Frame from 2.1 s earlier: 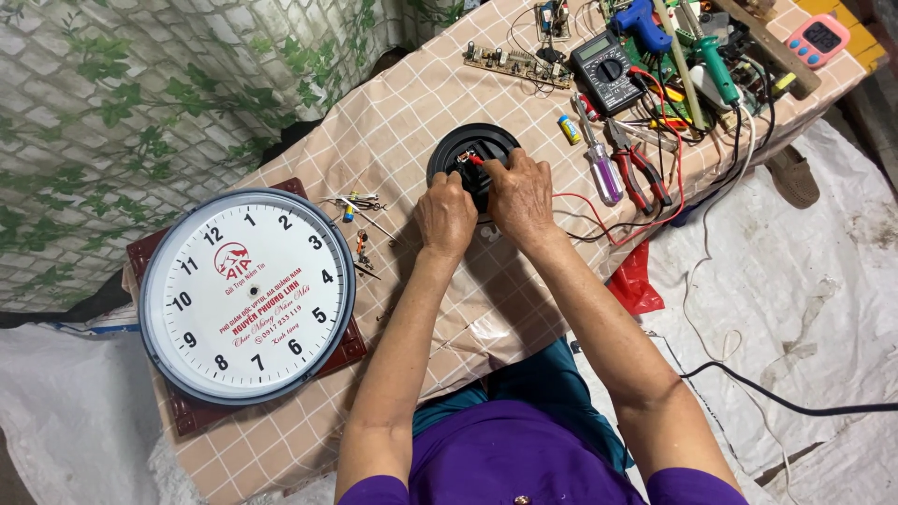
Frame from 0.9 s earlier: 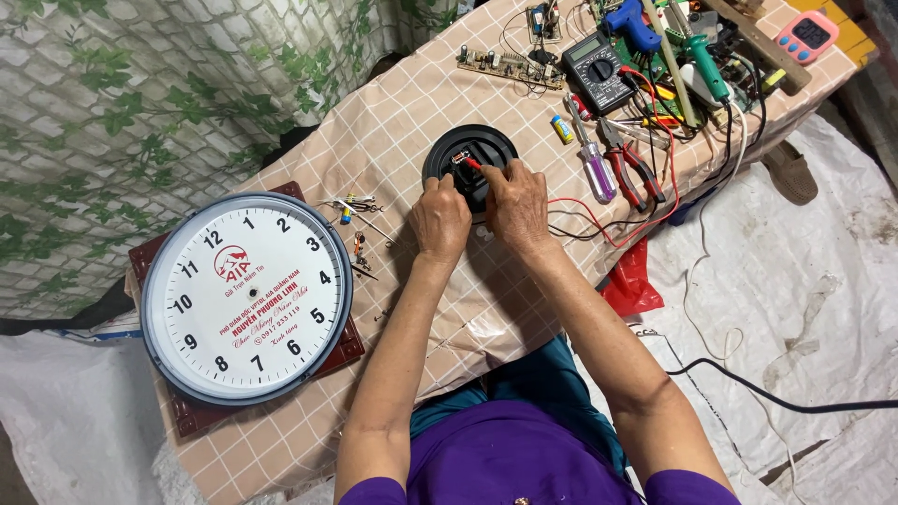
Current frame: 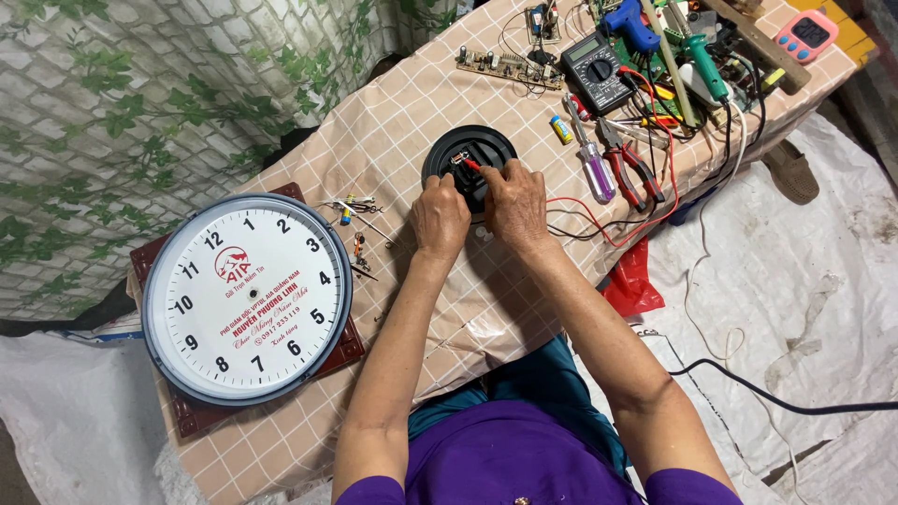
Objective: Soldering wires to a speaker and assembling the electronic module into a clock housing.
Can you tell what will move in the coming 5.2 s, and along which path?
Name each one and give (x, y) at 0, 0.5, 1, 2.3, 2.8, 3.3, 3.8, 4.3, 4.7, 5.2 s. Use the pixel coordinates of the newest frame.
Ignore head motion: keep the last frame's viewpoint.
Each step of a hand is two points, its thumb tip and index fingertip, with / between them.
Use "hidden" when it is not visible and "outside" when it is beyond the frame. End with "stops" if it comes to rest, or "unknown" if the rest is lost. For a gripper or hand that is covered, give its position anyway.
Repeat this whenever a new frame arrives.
red multimeter probe: (474, 166) (473, 165) (471, 164) (472, 163) (474, 167) (474, 169) (502, 172) (554, 155) (570, 149) (575, 104)
black multimeter probe: (453, 173) (455, 172) (455, 171) (453, 169) (453, 174) (454, 173) (478, 185) (544, 155) (574, 148) (581, 101)
left hand: (453, 192)/(451, 177) (455, 194)/(452, 177) (455, 194)/(452, 183) (453, 189)/(451, 184) (453, 193)/(450, 177) (455, 195)/(452, 179) (472, 198)/(469, 185) (547, 168)/(543, 156) (568, 162)/(563, 152) (508, 207)/(508, 183)
right hand: (492, 188)/(480, 170) (492, 185)/(480, 169) (486, 177)/(479, 171) (487, 179)/(477, 171) (494, 185)/(481, 171) (490, 189)/(480, 175) (514, 197)/(509, 179) (556, 188)/(561, 166) (577, 175)/(582, 151) (590, 127)/(587, 113)

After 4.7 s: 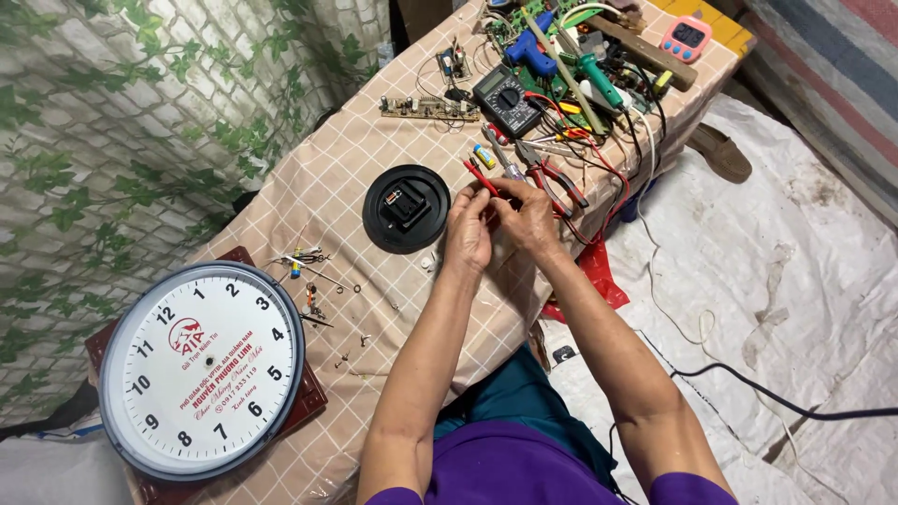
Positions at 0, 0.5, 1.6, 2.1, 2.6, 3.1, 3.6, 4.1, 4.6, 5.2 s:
red multimeter probe: (481, 178) (483, 137) (480, 122) stops
black multimeter probe: (484, 177) (487, 134) (487, 120) stops
green-handled soldering iron: (592, 72) (592, 72) (592, 72) (592, 72) (592, 72) (596, 56) (592, 63) (471, 190) (459, 199) (456, 196)
left hand: (484, 190)/(480, 182) (435, 242)/(429, 220) (426, 233)/(407, 214) (428, 231)/(399, 211) (430, 229)/(399, 210) (434, 226)/(394, 202) (443, 230)/(383, 205) (418, 239)/(387, 220) (409, 238)/(398, 224) (416, 237)/(404, 224)
right hand: (492, 201)/(490, 180) (502, 154)/(495, 142) (618, 48)/(620, 31) (608, 47)/(607, 40) (609, 35)/(606, 28) (597, 66)/(610, 52) (590, 86)/(593, 64) (474, 211)/(458, 198) (463, 220)/(445, 209) (458, 219)/(443, 208)

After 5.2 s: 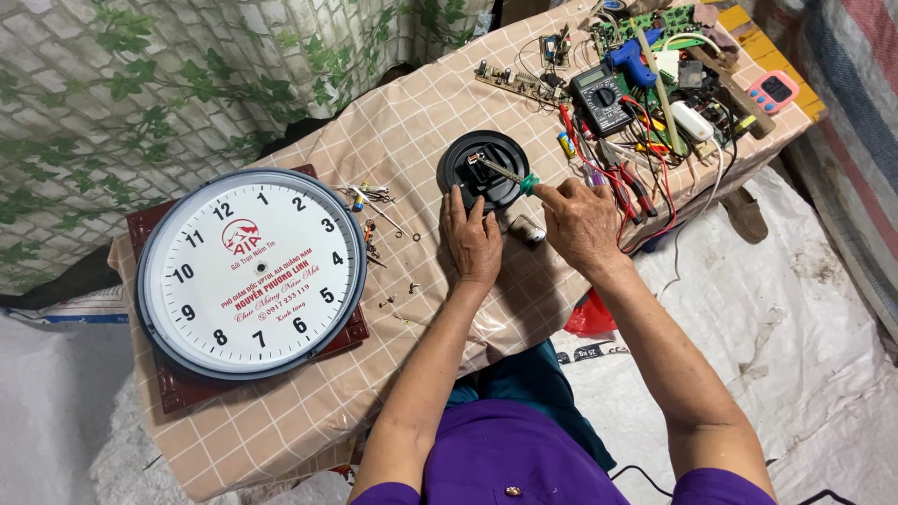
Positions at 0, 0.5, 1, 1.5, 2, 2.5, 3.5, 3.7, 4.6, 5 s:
green-handled soldering iron: (530, 185) (528, 186) (530, 183) (527, 185) (530, 184) (525, 185) (531, 190) (537, 180) (534, 150) (521, 140)
left hand: (491, 213)/(482, 196) (492, 216)/(482, 196) (491, 216)/(482, 196) (491, 214)/(484, 194) (491, 215)/(482, 196) (492, 215)/(483, 196) (533, 196)/(536, 174) (538, 186)/(542, 174) (523, 160)/(528, 143) (485, 209)/(472, 189)
right hand: (546, 205)/(536, 190) (544, 200)/(532, 190) (544, 204)/(533, 186) (542, 202)/(531, 191) (543, 204)/(535, 187) (540, 205)/(529, 191) (548, 202)/(548, 191) (561, 191)/(561, 181) (521, 157)/(529, 138) (515, 137)/(520, 129)

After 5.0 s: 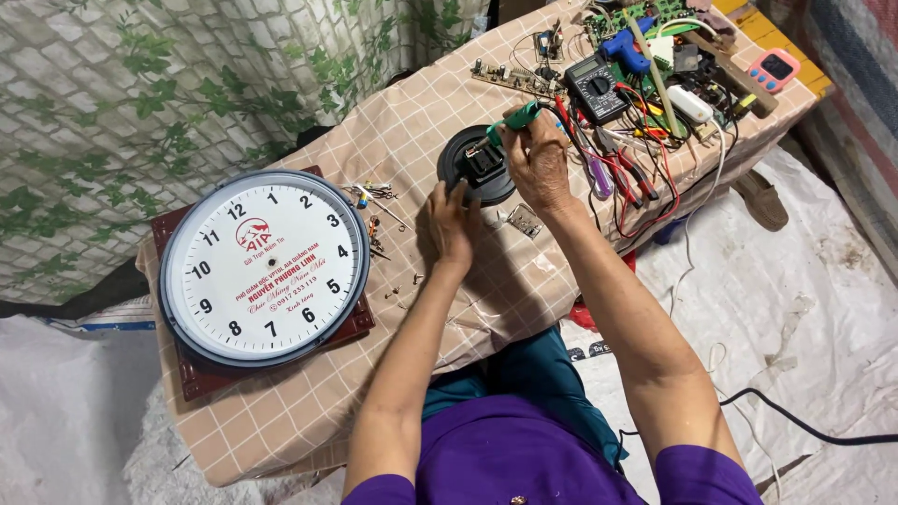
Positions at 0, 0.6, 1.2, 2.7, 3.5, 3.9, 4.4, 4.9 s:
green-handled soldering iron: (507, 128) (501, 119) (499, 116) stops
right hand: (500, 125)/(505, 117) (498, 115)/(500, 107) stops

